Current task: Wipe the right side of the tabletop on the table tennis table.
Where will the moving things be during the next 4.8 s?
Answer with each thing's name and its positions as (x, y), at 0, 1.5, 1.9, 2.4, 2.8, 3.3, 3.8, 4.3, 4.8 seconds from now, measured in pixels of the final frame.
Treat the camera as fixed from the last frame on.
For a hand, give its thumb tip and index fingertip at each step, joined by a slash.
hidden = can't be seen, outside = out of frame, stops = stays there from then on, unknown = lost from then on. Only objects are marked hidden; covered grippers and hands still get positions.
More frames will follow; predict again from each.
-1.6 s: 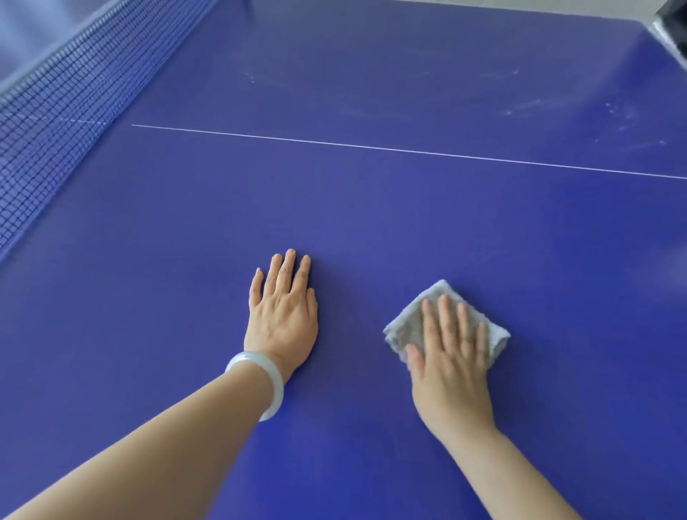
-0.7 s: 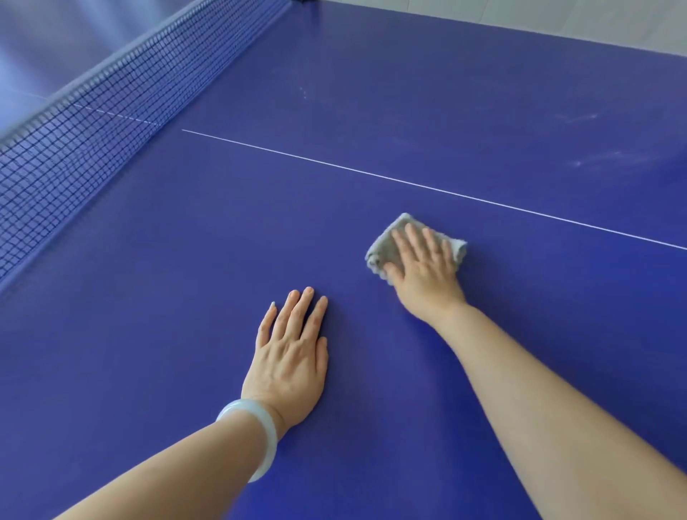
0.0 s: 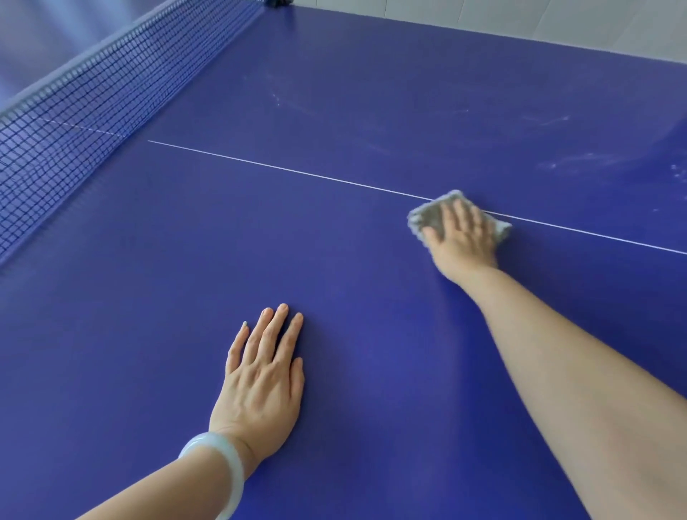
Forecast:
folded light gray cloth: (457, 222) outside outside outside outside outside outside outside outside
left hand: (292, 358)/(293, 318) (294, 362)/(301, 329) outside/(472, 475) outside/(471, 477) outside/(468, 479) outside outside outside outside
right hand: (429, 225)/(450, 203) outside/(377, 507) outside outside outside outside outside outside outside

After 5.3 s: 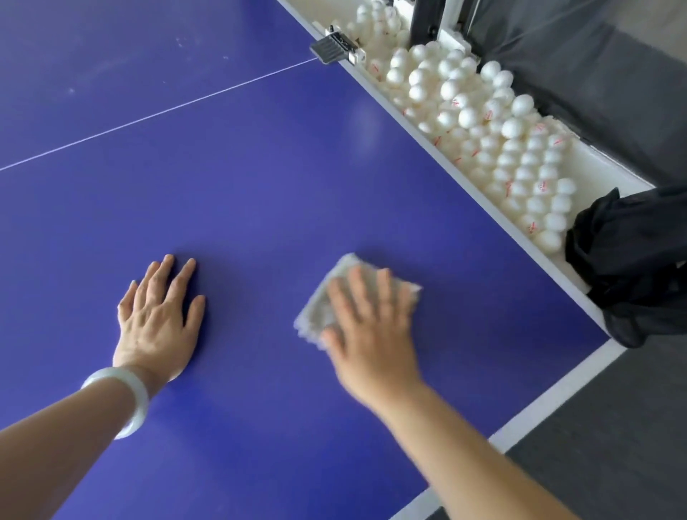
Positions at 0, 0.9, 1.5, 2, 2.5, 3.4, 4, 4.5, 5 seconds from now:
folded light gray cloth: (356, 303) (400, 203) (337, 168) (304, 141) (308, 101) (337, 84) (354, 110) (412, 192) (495, 225)
left hand: (195, 296)/(187, 263) (196, 297)/(190, 266) (170, 250)/(177, 232) (165, 213)/(158, 195) (164, 211)/(158, 196) (164, 213)/(157, 196) (305, 197)/(301, 173) (305, 203)/(299, 184) (305, 227)/(304, 204)
right hand: (330, 330)/(339, 285) (369, 210)/(392, 185) (316, 177)/(331, 154) (285, 156)/(295, 127) (286, 105)/(300, 87) (317, 91)/(330, 79) (338, 123)/(340, 99) (396, 209)/(394, 185) (468, 234)/(486, 206)

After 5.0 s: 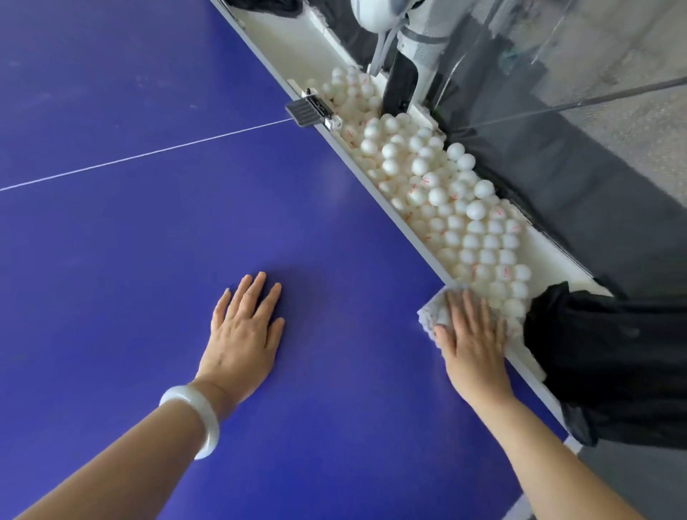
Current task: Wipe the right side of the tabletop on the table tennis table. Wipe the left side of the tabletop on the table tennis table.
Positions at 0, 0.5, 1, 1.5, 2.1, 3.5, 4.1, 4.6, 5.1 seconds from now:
folded light gray cloth: (465, 315) (481, 386) (450, 509) outside hidden hidden hidden hidden hidden
left hand: (274, 315)/(273, 284) (250, 442)/(255, 390) outside/(260, 472) outside unknown
right hand: (440, 324)/(456, 293) (457, 399)/(474, 352) outside/(417, 486) outside unknown

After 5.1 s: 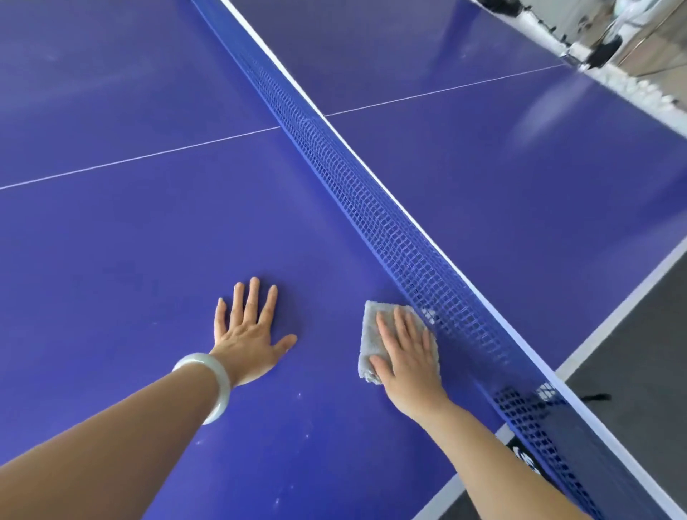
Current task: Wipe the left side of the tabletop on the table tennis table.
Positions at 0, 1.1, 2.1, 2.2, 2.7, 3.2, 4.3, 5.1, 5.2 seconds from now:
folded light gray cloth: (397, 343) (428, 365) (331, 242) (357, 272) (301, 194) (261, 182) (283, 162) (411, 333) (365, 342)
left hand: (291, 333)/(266, 286) (287, 319)/(266, 284) (236, 258)/(219, 235) (235, 260)/(219, 233) (231, 257)/(219, 233) (229, 264)/(220, 241) (230, 259)/(220, 235) (224, 317)/(216, 279) (225, 325)/(213, 282)
right hand: (375, 350)/(385, 309) (407, 367)/(406, 331) (310, 246)/(311, 218) (337, 276)/(336, 248) (278, 194)/(284, 171) (241, 182)/(242, 159) (262, 163)/(267, 144) (391, 336)/(393, 301) (338, 348)/(345, 309)

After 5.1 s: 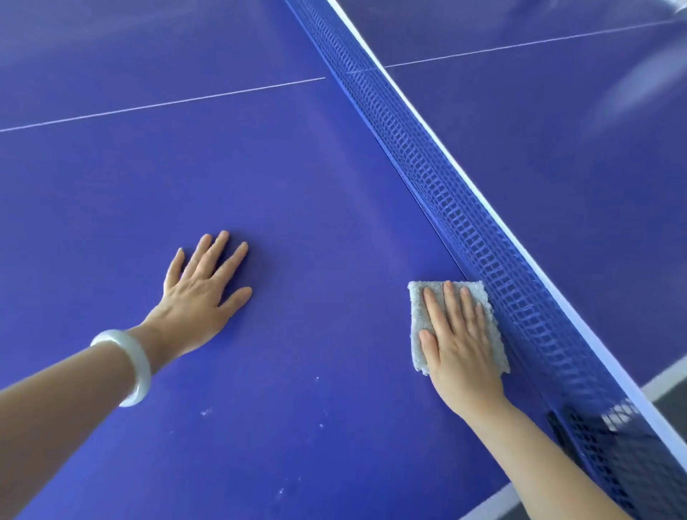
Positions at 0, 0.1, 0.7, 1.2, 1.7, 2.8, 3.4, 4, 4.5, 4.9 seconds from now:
folded light gray cloth: (455, 327) (400, 330) (427, 406) (468, 420) (343, 474) (274, 462) outside (231, 336) (162, 297) (197, 274)
left hand: (245, 283)/(240, 240) (245, 291)/(237, 244) (251, 291)/(240, 245) (270, 310)/(247, 265) (277, 327)/(260, 276) (155, 470)/(108, 383) outside/(105, 388) (127, 455)/(71, 390) (134, 344)/(120, 302) (217, 263)/(209, 235)
right hand: (431, 327)/(437, 287) (367, 334)/(379, 289) (396, 407)/(408, 359) (437, 416)/(453, 371) (307, 491)/(318, 423) (238, 490)/(246, 420) outside (203, 359)/(195, 313) (170, 268)/(155, 234) (311, 168)/(343, 152)

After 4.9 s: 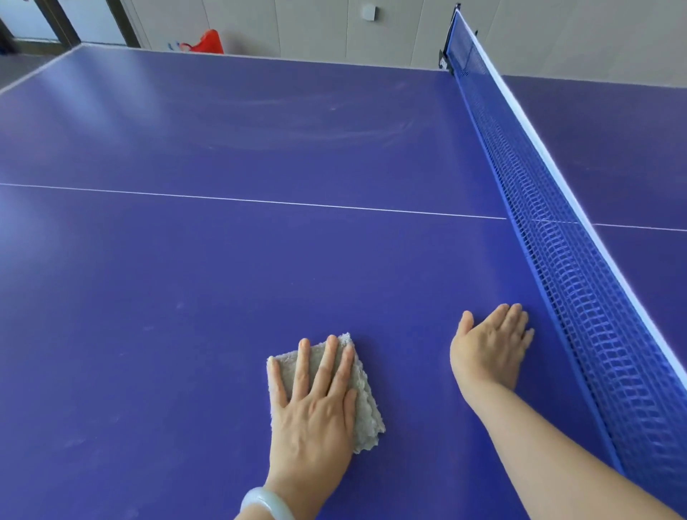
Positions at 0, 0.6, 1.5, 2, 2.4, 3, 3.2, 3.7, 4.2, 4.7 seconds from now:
folded light gray cloth: (324, 395) (373, 361) (291, 308) (242, 240) (246, 221) (247, 239) (299, 329) (298, 368) (247, 339) (300, 400)
left hand: (348, 393)/(348, 354) (390, 368)/(394, 331) (316, 301)/(307, 265) (261, 234)/(258, 213) (262, 216)/(263, 194) (265, 234)/(268, 211) (321, 336)/(327, 300) (326, 373)/(325, 329) (274, 340)/(273, 301) (329, 402)/(328, 351)
right hand: (471, 316)/(512, 310) (461, 313)/(495, 293) (368, 273)/(392, 253) (365, 278)/(393, 261) (367, 277)/(393, 259) (364, 276)/(392, 258) (365, 273)/(391, 256) (363, 272)/(392, 256) (364, 274)/(382, 256) (408, 368)/(444, 342)

